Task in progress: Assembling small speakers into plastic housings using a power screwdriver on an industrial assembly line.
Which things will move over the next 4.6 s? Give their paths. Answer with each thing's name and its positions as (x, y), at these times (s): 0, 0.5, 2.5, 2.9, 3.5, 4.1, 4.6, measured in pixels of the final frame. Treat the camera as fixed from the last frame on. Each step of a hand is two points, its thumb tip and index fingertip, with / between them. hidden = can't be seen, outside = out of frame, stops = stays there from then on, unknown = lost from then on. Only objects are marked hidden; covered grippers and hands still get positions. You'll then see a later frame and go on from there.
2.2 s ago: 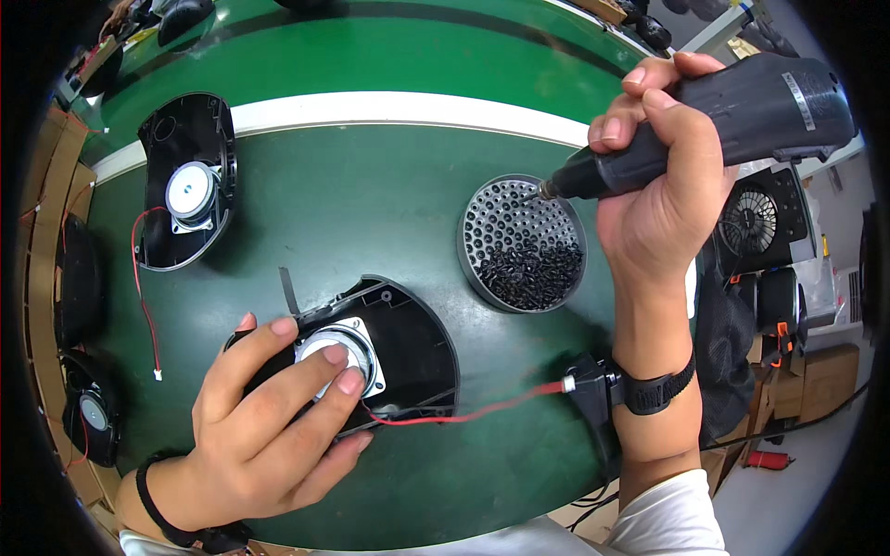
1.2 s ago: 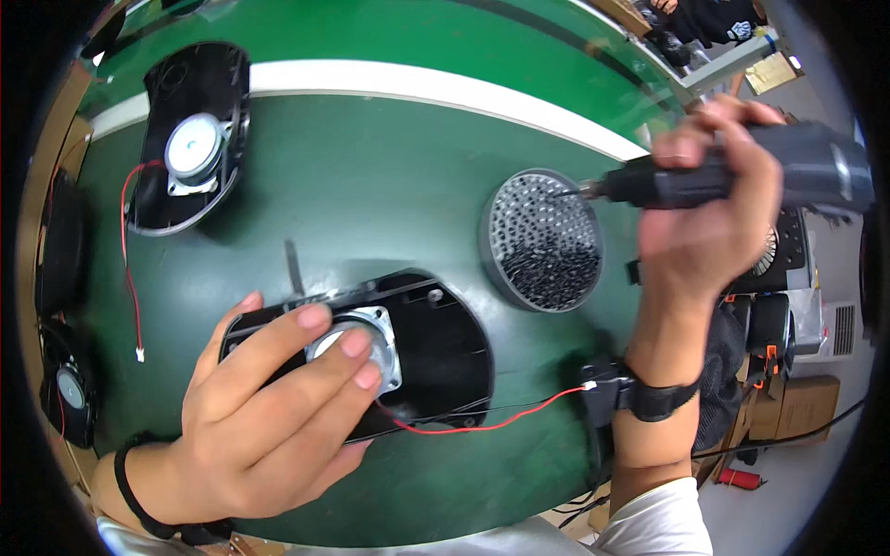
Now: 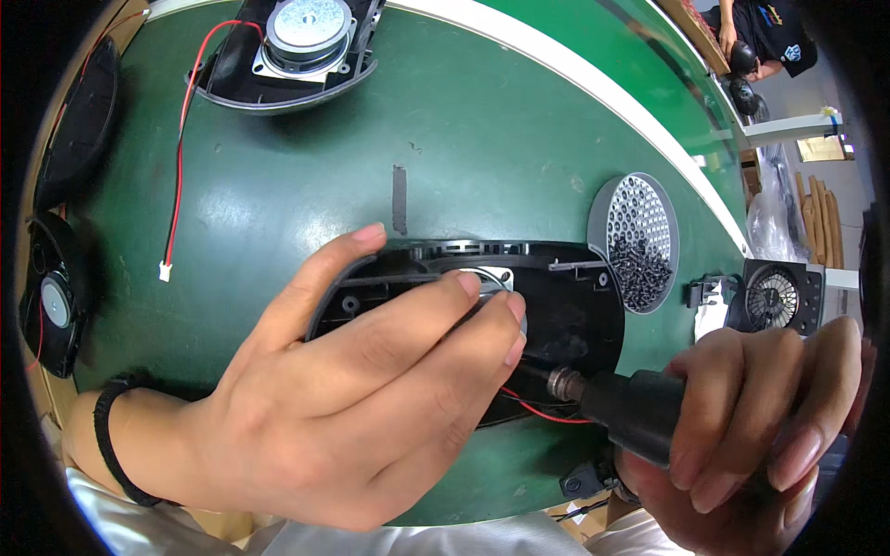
black power screwdriver: (681, 424) (659, 435) hidden hidden (686, 424) (649, 407) (649, 443)
black plastic speaker housing: (470, 327) (472, 330) (434, 295) (451, 299) (455, 302) (444, 292) (448, 293)
left hand: (436, 415)/(482, 349) (439, 411)/(481, 350) (417, 391)/(464, 323) (392, 392)/(451, 318) (422, 361)/(522, 277) (417, 360)/(501, 270) (402, 361)/(472, 279)
right hand: (815, 464)/(840, 345) (732, 525)/(797, 428) unknown

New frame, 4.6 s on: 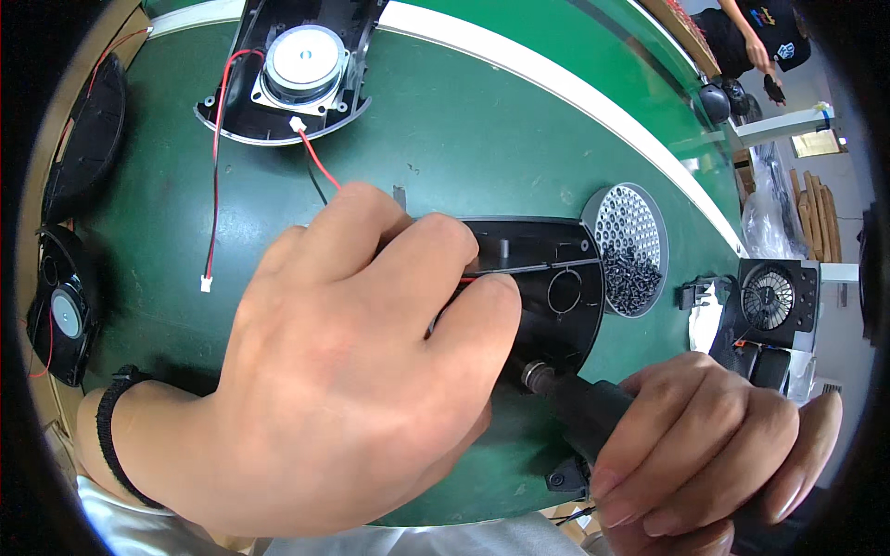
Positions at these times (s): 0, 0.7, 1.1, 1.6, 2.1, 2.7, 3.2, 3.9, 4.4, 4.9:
black power screwdriver: (647, 445) (749, 500) (832, 363) (824, 360) (822, 348) (825, 262) hidden hidden hidden hidden
black plastic speaker housing: (459, 306) (465, 305) (599, 381) outside outside outside hidden hidden hidden hidden
black plastic speaker housing: (296, 58) (296, 58) (296, 58) (296, 58) (296, 58) (475, 339) (494, 352) (482, 359) (475, 363) (463, 349)
small silver speaker with red wire: (305, 63) (305, 63) (305, 63) (305, 63) (305, 63) (487, 331) (521, 346) (522, 347) (499, 355) (475, 344)
left hand: (414, 370)/(482, 293) (412, 374)/(477, 285) (510, 449)/(566, 325) outside (226, 36)/(361, 40) (385, 390)/(459, 277) (448, 409)/(541, 243) (464, 407)/(516, 230) (461, 411)/(516, 264) (455, 426)/(478, 348)

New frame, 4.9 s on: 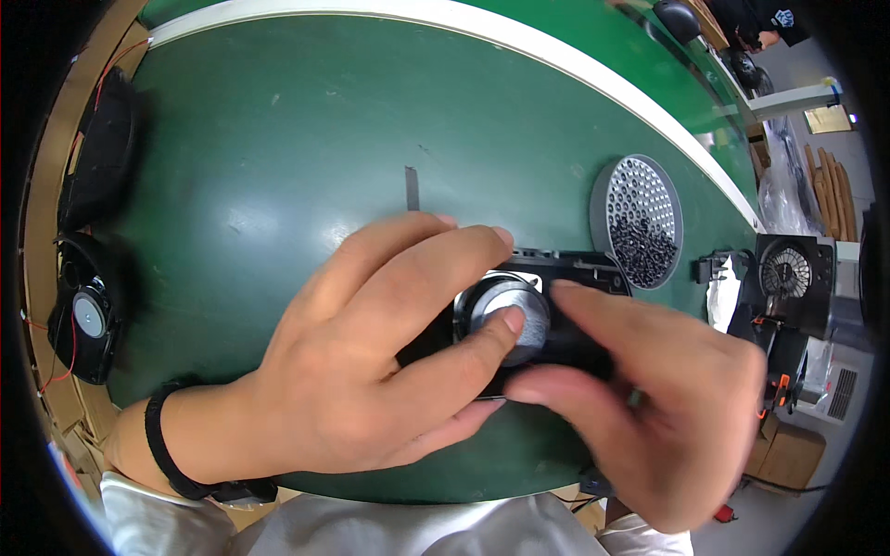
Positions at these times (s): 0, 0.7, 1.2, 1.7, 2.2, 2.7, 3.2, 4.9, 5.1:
black power screwdriver: hidden (848, 292) (804, 213) (789, 197) (780, 407) (718, 440) (727, 430) (777, 416) (783, 395)
black plastic speaker housing: (494, 324) (458, 328) (441, 350) (447, 355) (496, 342) (520, 348) (528, 355) (508, 356) (501, 354)
small silver speaker with red wire: (506, 318) (564, 335) (529, 324) (531, 323) (531, 312) (524, 317) (532, 316) (527, 316) (524, 314)
left hand: (485, 403)/(508, 323) (466, 402)/(496, 333) (445, 428)/(491, 351) (454, 430)/(494, 352) (488, 389)/(515, 332) (506, 378)/(527, 334) (484, 364)/(514, 345) (493, 404)/(516, 343) (482, 403)/(507, 345)
right hand: (579, 374)/(619, 319) (853, 262)/(860, 263) (842, 187)/(829, 173) (828, 165)/(812, 160) unknown

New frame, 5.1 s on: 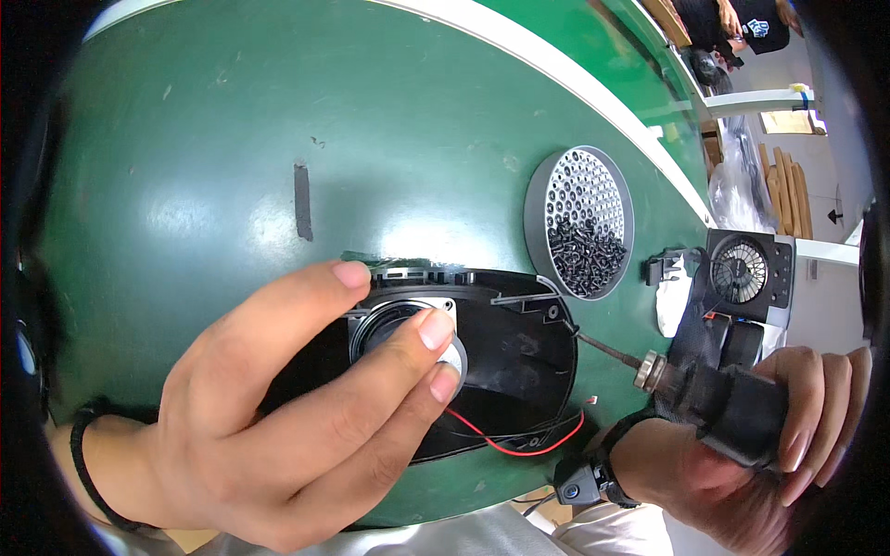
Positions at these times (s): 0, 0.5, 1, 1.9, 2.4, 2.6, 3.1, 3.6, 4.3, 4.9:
black power screwdriver: (744, 414) (753, 409) (758, 412) (637, 467) (632, 459) (633, 462) (639, 467) (637, 465) (635, 463) (601, 476)
small silver speaker with red wire: (412, 353) (414, 354) (413, 357) (424, 355) (427, 352) (423, 353) (424, 354) (424, 354) (426, 353) (436, 352)
left hand: (389, 437)/(407, 377) (381, 443)/(406, 380) (382, 447)/(404, 381) (375, 397)/(413, 378) (378, 394)/(414, 376) (373, 396)/(409, 382) (376, 399)/(411, 379) (371, 397)/(409, 380) (379, 401)/(413, 379) (401, 394)/(439, 373)

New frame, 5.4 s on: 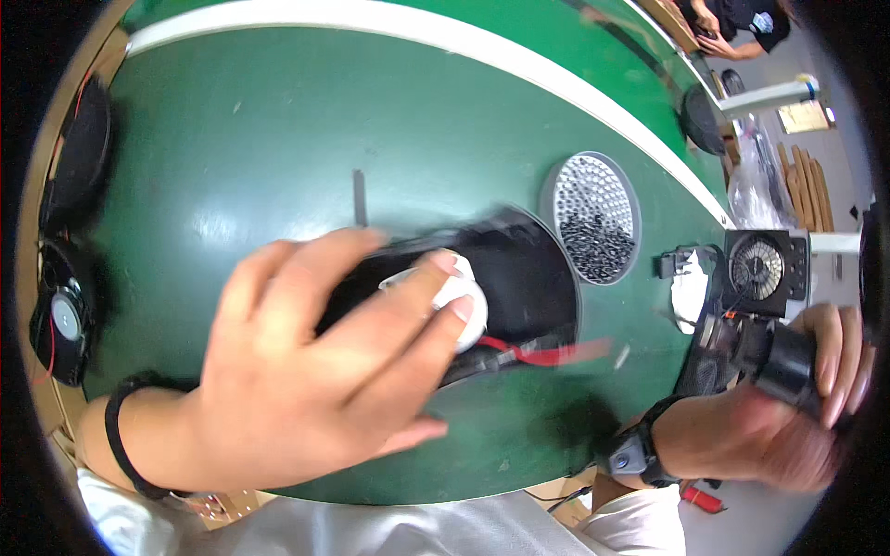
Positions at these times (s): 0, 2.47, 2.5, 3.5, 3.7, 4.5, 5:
black power screwdriver: (790, 364) (651, 372) (646, 371) (735, 433) (830, 391) (815, 332) (827, 278)
black plastic speaker housing: (438, 303) (407, 258) (406, 259) (384, 282) (484, 345) outside outside
black plastic speaker housing: (702, 121) (702, 121) (702, 121) (702, 121) (702, 121) (702, 121) (630, 25)
small silver speaker with red wire: (442, 303) (424, 295) (425, 294) (416, 294) (415, 294) hidden hidden
left hand: (428, 420)/(442, 313) (390, 366)/(431, 305) (388, 366)/(427, 304) (394, 377)/(435, 318) (383, 372)/(428, 294) outside (544, 24)/outside

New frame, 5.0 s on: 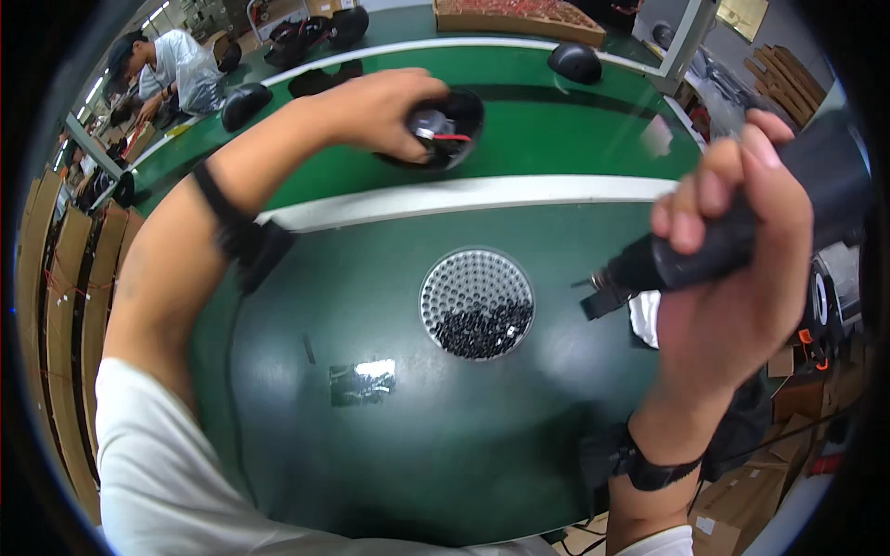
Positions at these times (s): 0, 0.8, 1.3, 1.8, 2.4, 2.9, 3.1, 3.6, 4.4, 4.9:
black power screwdriver: (744, 222) (534, 173) (533, 166) (481, 272) (404, 414) (345, 418) (347, 437) (377, 441) (348, 427) (359, 431)
black plastic speaker housing: (431, 129) (366, 400) (371, 398) (380, 401) (390, 401) (399, 402) (398, 399) (405, 396) (405, 405) (407, 406)
left hand: (412, 154)/(439, 97) (352, 450)/(357, 399) (355, 445)/(355, 398) (359, 446)/(359, 394) (360, 444)/(360, 393) (360, 439)/(360, 391) (361, 438)/(361, 388) (365, 437)/(367, 391) (367, 424)/(380, 407) (353, 437)/(381, 398)
right hand: (746, 163)/(732, 122) (470, 163)/(492, 106) (470, 163)/(497, 114) unknown

